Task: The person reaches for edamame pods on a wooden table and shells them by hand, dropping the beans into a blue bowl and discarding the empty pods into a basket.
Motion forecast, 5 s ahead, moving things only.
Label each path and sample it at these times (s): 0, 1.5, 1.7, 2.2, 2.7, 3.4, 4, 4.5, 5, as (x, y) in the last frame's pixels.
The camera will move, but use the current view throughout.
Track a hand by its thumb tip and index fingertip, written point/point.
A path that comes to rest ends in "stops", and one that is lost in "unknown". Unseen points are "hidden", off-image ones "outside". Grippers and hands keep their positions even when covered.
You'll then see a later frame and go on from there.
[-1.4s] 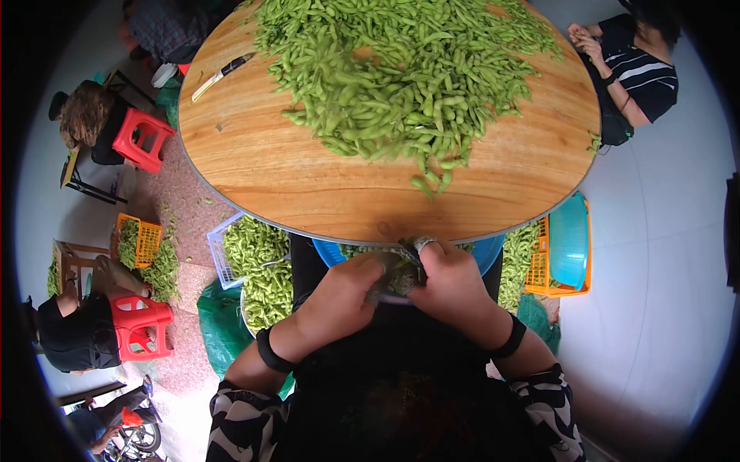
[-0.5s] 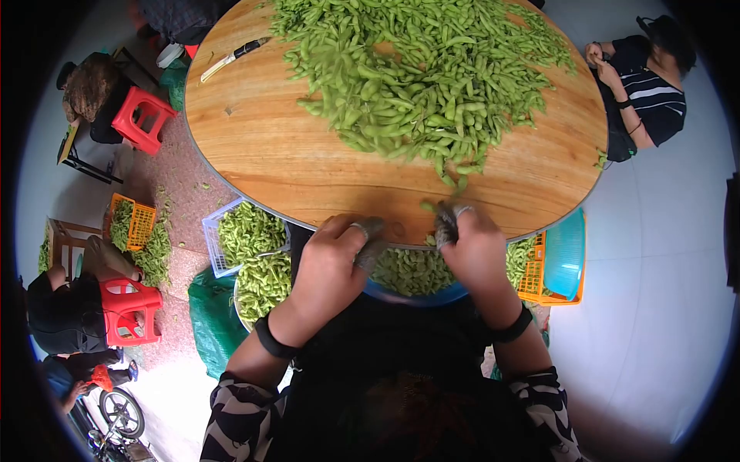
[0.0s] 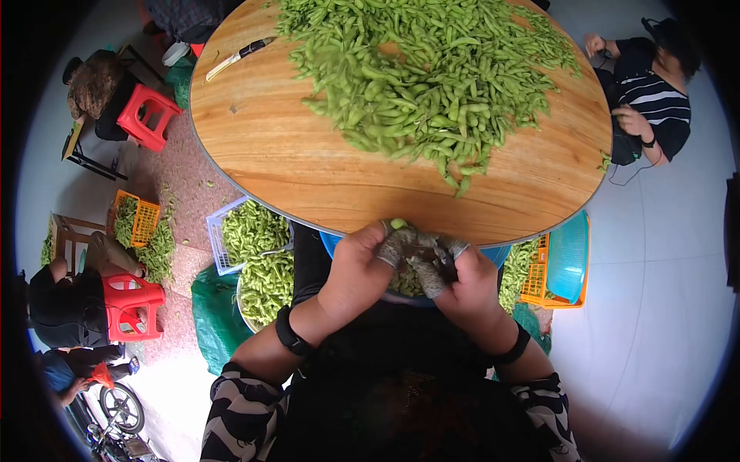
small dark-handled blade: (441, 253) (431, 250) (436, 250) (433, 251) hidden hidden (438, 230) (443, 255) (440, 261)
green edamame pod: (399, 226) (413, 247) (417, 244) (399, 248) hidden hidden hidden hidden hidden
green edamame pod: hidden hidden hidden hidden hidden (406, 164) (423, 222) (427, 254) (424, 259)
left hand: (402, 244)/(411, 242) (406, 259)/(399, 250) (403, 251)/(403, 248) (384, 269)/(387, 262) (373, 189)/(369, 167) (398, 182)/(400, 171) (416, 240)/(421, 227) (414, 262)/(423, 262) (409, 269)/(405, 265)
right hand: (425, 268)/(432, 235) (426, 269)/(412, 246) (431, 270)/(419, 237) (430, 267)/(439, 248) (494, 381)/(482, 328) (401, 321)/(389, 251) (442, 254)/(424, 226) (446, 266)/(429, 260) (436, 278)/(425, 270)

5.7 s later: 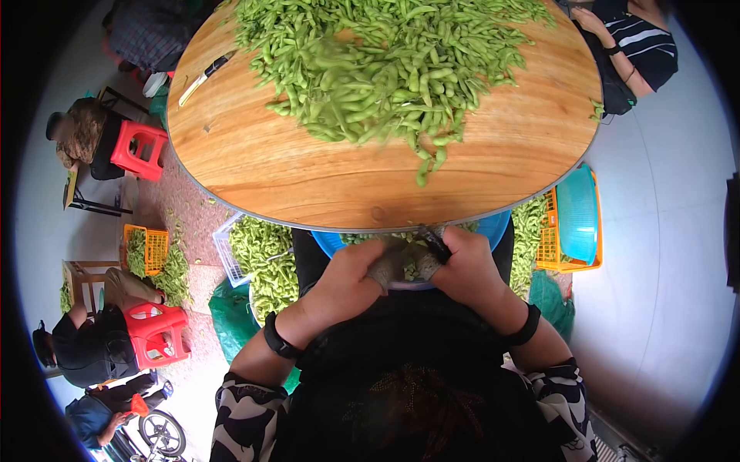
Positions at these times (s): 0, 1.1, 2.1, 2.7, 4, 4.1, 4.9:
small dark-handled blade: (434, 241) (418, 238) (434, 221) (436, 228) (443, 231) (441, 238) (427, 180)
green edamame pod: (407, 252) (393, 231) (411, 249) (414, 253) (389, 239) (402, 239) hidden
left hand: (388, 263)/(402, 251) (386, 253)/(392, 239) (400, 242)/(402, 261) (408, 286)/(408, 285) (392, 258)/(393, 249) (395, 260)/(398, 252) (251, 267)/(219, 239)
right hand: (416, 255)/(430, 239) (419, 259)/(407, 222) (424, 238)/(414, 236) (433, 249)/(423, 251) (422, 254)/(426, 237) (423, 256)/(425, 240) (427, 194)/(437, 176)

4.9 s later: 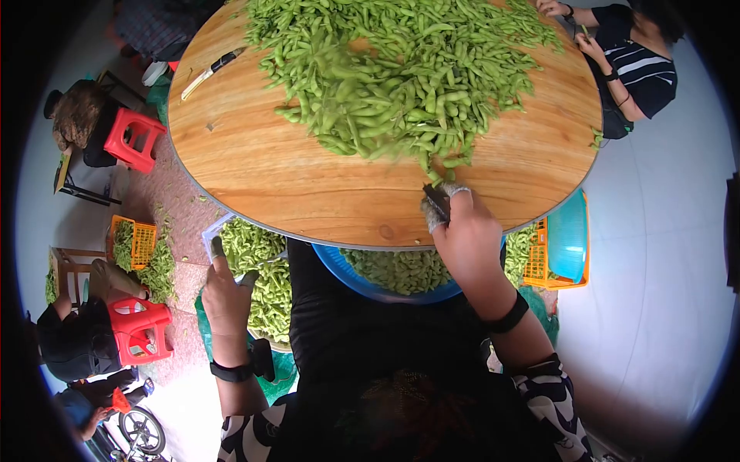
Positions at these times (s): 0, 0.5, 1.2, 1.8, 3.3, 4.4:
small dark-handled blade: (436, 201) (460, 253) (438, 245) (430, 257) (449, 230) (459, 210)
green edamame pod: (435, 180) (425, 249) (407, 237) (408, 249) (412, 235) hidden
green edamame pod: hidden (449, 180) (449, 180) (449, 180) (449, 180) (433, 231)
left hand: (249, 275)/(217, 245) (416, 261)/(421, 251) (390, 256)/(403, 250) (397, 270)/(400, 256) (394, 252)/(402, 256) (396, 258)/(398, 233)
right hand: (435, 214)/(447, 199) (432, 269)/(441, 241) (434, 267)/(429, 233) (435, 283)/(410, 239) (433, 253)/(424, 222) (439, 226)/(443, 214)

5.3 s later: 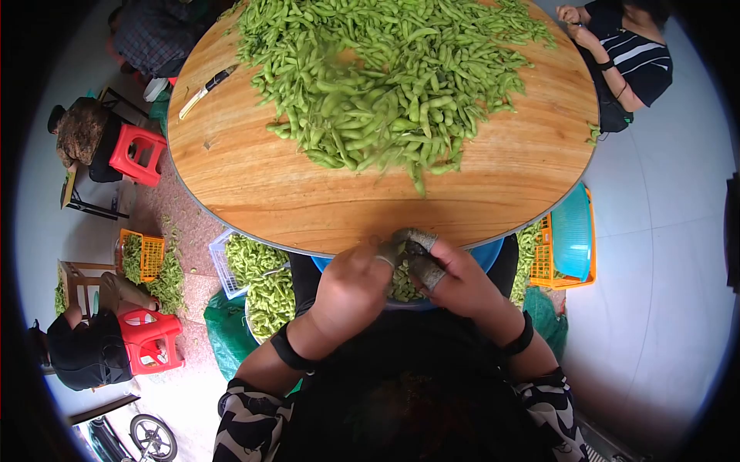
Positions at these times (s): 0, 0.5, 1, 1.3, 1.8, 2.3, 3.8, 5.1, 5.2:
small dark-handled blade: (417, 251) (429, 238) (431, 241) (430, 240) (420, 258) (429, 260) (434, 265) (411, 269) (409, 268)
green edamame pod: (402, 248) (407, 259) (405, 253) (404, 261) (400, 266) (358, 265) hidden hidden hidden
left hand: (380, 268)/(389, 256) (385, 273)/(402, 272) (395, 282)/(398, 277) (391, 298)/(394, 292) (390, 309)/(401, 303) (353, 281)/(358, 273) (371, 273)/(376, 260) (382, 289)/(391, 276) (381, 287)/(390, 276)
right hand: (420, 266)/(406, 231) (422, 255)/(407, 247) (407, 259)/(404, 256) (407, 260)/(405, 263) (402, 286)/(402, 287) (417, 273)/(418, 253) (417, 277)/(417, 256) (421, 298)/(397, 259) (418, 295)/(393, 258)

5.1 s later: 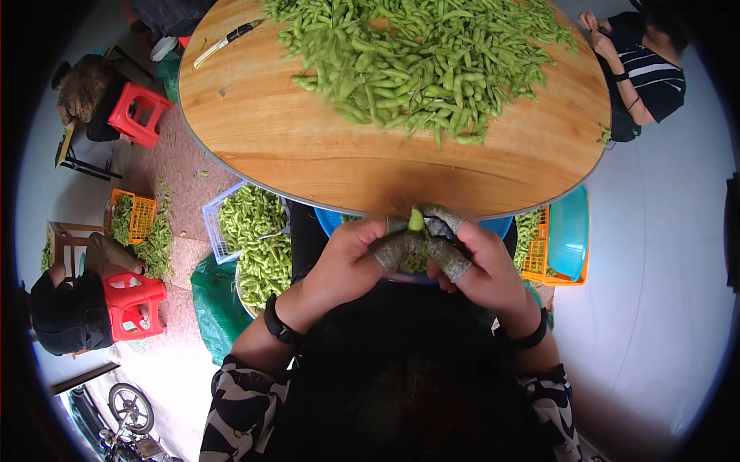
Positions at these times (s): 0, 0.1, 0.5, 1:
left hand: (405, 247)/(415, 234) (405, 245)/(414, 235) (398, 242)/(406, 221) (416, 244)/(424, 233)

